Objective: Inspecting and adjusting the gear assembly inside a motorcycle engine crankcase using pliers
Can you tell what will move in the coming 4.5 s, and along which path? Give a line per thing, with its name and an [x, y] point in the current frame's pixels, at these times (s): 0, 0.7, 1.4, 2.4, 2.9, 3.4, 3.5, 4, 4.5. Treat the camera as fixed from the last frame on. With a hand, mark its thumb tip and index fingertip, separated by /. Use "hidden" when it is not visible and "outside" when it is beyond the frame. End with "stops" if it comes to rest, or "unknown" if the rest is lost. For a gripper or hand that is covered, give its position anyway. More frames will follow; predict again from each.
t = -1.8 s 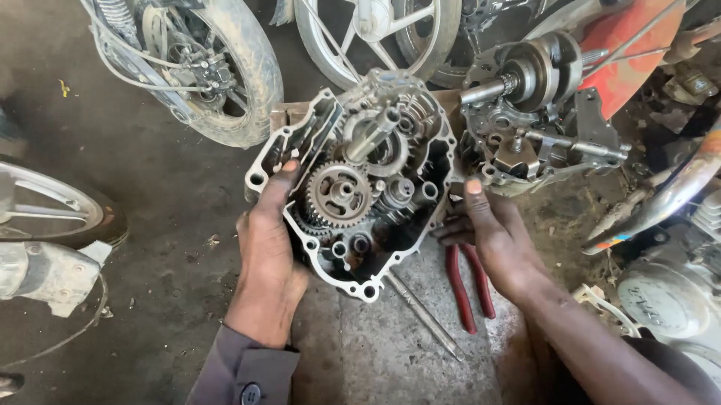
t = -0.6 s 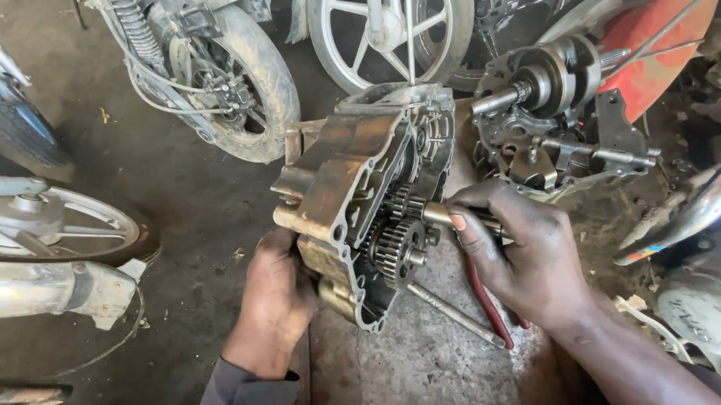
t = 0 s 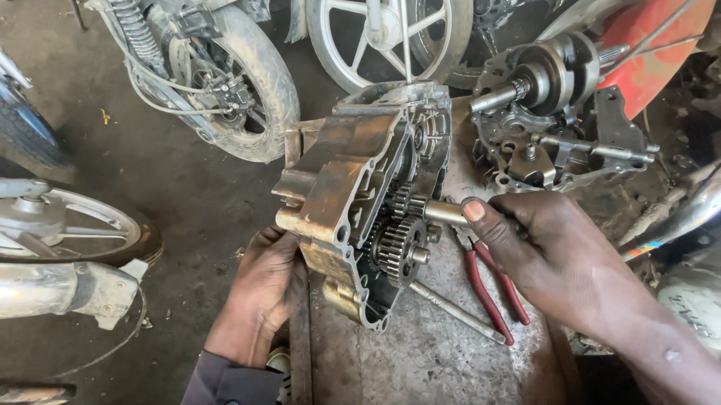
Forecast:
right hand: [467, 212]/[525, 255] [473, 203]/[511, 261] [467, 227]/[503, 245] [480, 196]/[512, 282] [428, 273]/[429, 243] [427, 257]/[429, 255] [429, 262]/[428, 252] [520, 259]/[472, 222] [472, 238]/[477, 230]

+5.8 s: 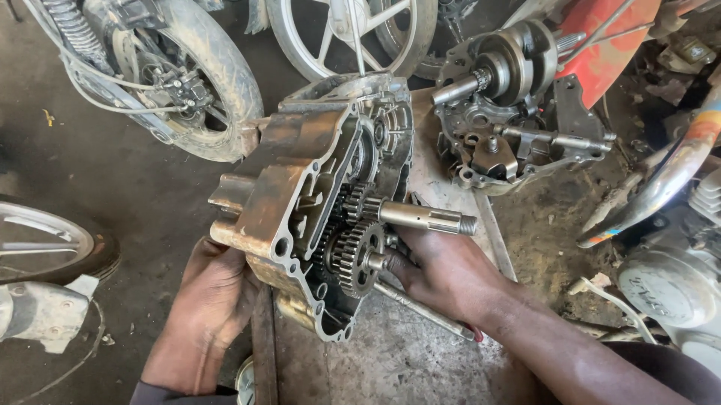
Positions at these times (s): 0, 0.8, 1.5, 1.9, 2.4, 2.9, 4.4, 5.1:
splined steel gear shaft: [413, 217] [418, 217] [412, 217] [411, 216] [412, 212] [382, 217] [416, 220] [416, 228]
right hand: [385, 270]/[393, 249] [446, 236]/[448, 238] [432, 211]/[470, 261] [437, 213]/[471, 258] [436, 209]/[470, 253] [371, 259]/[390, 264] [448, 212]/[475, 292] [420, 272]/[422, 231]

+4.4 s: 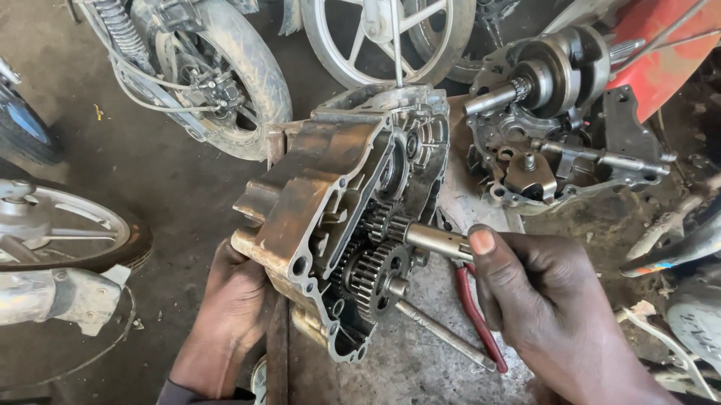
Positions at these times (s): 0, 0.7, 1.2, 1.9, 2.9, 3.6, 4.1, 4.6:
left hand: [295, 244]/[297, 231] [294, 247]/[291, 229] [295, 246]/[293, 229] [296, 245]/[294, 227] [293, 242]/[291, 223] stops
right hand: [478, 237]/[503, 325] [443, 295]/[447, 251] [401, 286]/[413, 265] [397, 291]/[414, 255] [466, 261]/[497, 315] [401, 287]/[410, 246] [385, 293]/[403, 216] [460, 254]/[491, 296]

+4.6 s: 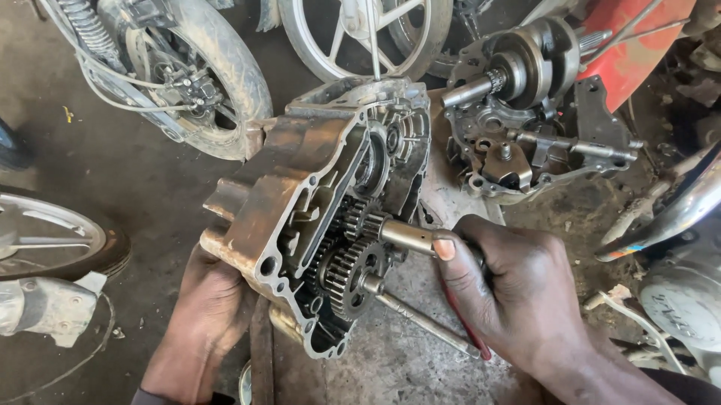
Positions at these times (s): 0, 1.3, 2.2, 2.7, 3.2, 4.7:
right hand: [441, 243]/[473, 285] [400, 280]/[413, 282] [437, 260]/[440, 231] [425, 257]/[440, 235] [434, 254]/[453, 257] [435, 259]/[440, 228]

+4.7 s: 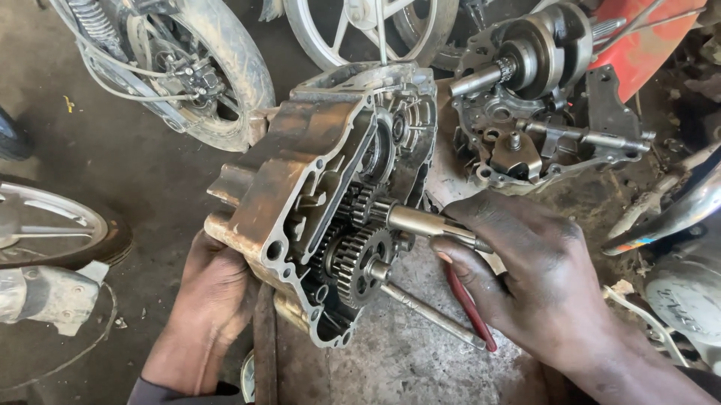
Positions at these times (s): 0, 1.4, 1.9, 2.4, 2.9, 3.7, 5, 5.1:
crankcase half with gears: [323, 202] [326, 203] [326, 204] [327, 203] [329, 202] [334, 200] [338, 198] [329, 197]
splined steel gear shaft: [428, 224] [431, 227] [431, 227] [429, 226] [429, 224] [436, 219] [446, 219] [437, 218]
left hand: [277, 231]/[277, 216] [282, 230]/[280, 227] [284, 227]/[286, 216] [283, 232]/[284, 219] [284, 228]/[288, 216] [283, 226]/[287, 209] [287, 230]/[291, 220] [291, 228]/[295, 218]
right hand: [441, 249]/[446, 217] [455, 264]/[452, 215] [451, 245]/[463, 242] [455, 229]/[486, 272] [460, 225]/[493, 278] [462, 246]/[459, 216] [432, 271]/[448, 201] [404, 265]/[431, 264]

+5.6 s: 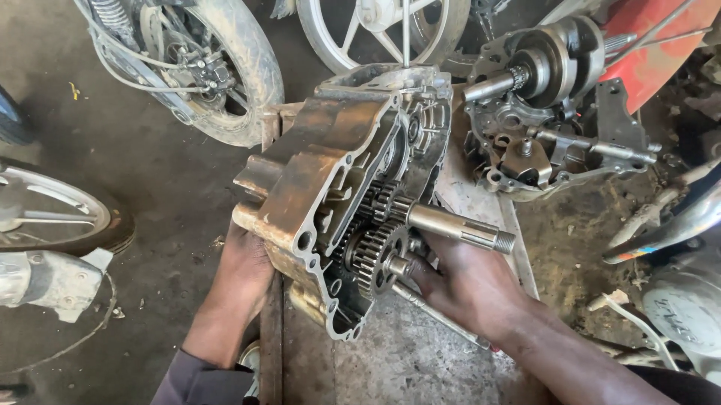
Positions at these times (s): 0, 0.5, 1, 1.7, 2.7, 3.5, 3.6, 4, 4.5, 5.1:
left hand: [293, 225]/[297, 215] [285, 204]/[294, 193] [286, 205]/[294, 196] [283, 208]/[289, 202] unknown
right hand: [414, 270]/[416, 248] [414, 275]/[411, 244] [417, 276]/[413, 258] [455, 262]/[448, 228] [467, 248]/[480, 269] [472, 244]/[464, 230] [472, 244]/[463, 231] [467, 246]/[463, 227] [466, 245]/[464, 235] [406, 279]/[417, 247]

